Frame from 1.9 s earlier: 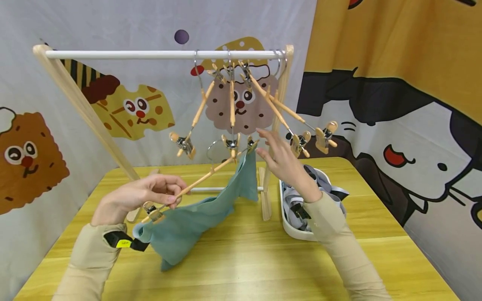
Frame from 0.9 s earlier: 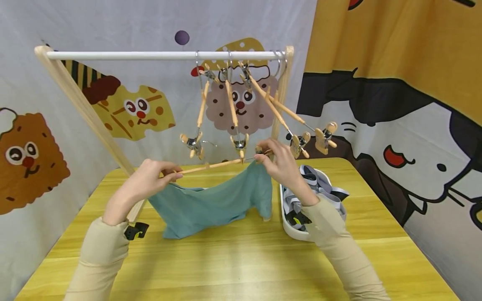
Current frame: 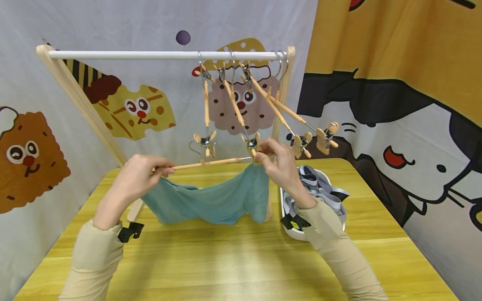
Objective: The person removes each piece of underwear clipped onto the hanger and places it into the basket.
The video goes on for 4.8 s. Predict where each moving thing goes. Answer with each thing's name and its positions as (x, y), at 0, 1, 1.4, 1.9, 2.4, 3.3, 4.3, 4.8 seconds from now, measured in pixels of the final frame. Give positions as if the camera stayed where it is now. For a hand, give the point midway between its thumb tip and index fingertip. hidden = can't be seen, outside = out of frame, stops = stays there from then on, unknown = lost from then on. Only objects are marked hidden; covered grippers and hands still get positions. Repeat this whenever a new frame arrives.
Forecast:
teal underwear: (209, 201) (187, 231) (186, 231) (189, 229) (189, 228) (188, 228) (189, 237) (189, 237)
wooden clip hanger: (203, 164) (205, 159) (211, 166) (219, 164) (223, 166) (221, 167) (221, 168) (215, 172)
left hand: (175, 170) (180, 168) (181, 167) (169, 166) (170, 171) (167, 172) (170, 172) (198, 176)
right hand: (257, 151) (231, 155) (235, 161) (245, 162) (244, 163) (241, 164) (241, 164) (240, 168)

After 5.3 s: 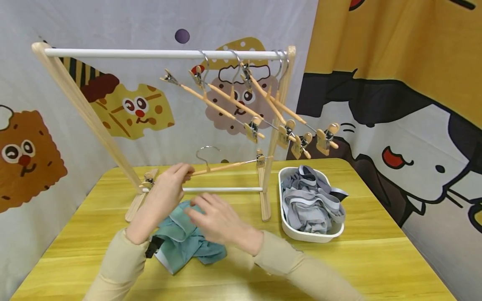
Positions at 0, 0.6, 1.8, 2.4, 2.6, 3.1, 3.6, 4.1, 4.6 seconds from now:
teal underwear: (187, 241) (194, 229) (306, 185) (301, 197) (301, 195) (310, 188) stops
wooden clip hanger: (209, 171) (203, 171) (195, 170) (194, 172) (193, 171) (190, 170) (168, 149) (136, 118) (116, 108)
left hand: (186, 177) (184, 176) (176, 176) (177, 177) (176, 177) (173, 177) (150, 159) (107, 134) (88, 125)
right hand: (188, 215) (178, 252) (310, 172) (296, 187) (293, 181) (274, 149) (271, 151) stops

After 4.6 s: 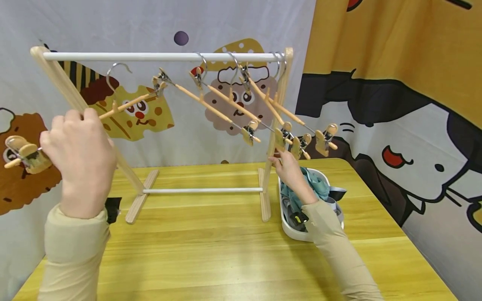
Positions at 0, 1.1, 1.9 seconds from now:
wooden clip hanger: (115, 110) (126, 104) (137, 104)
left hand: (88, 127) (108, 117) (190, 159)

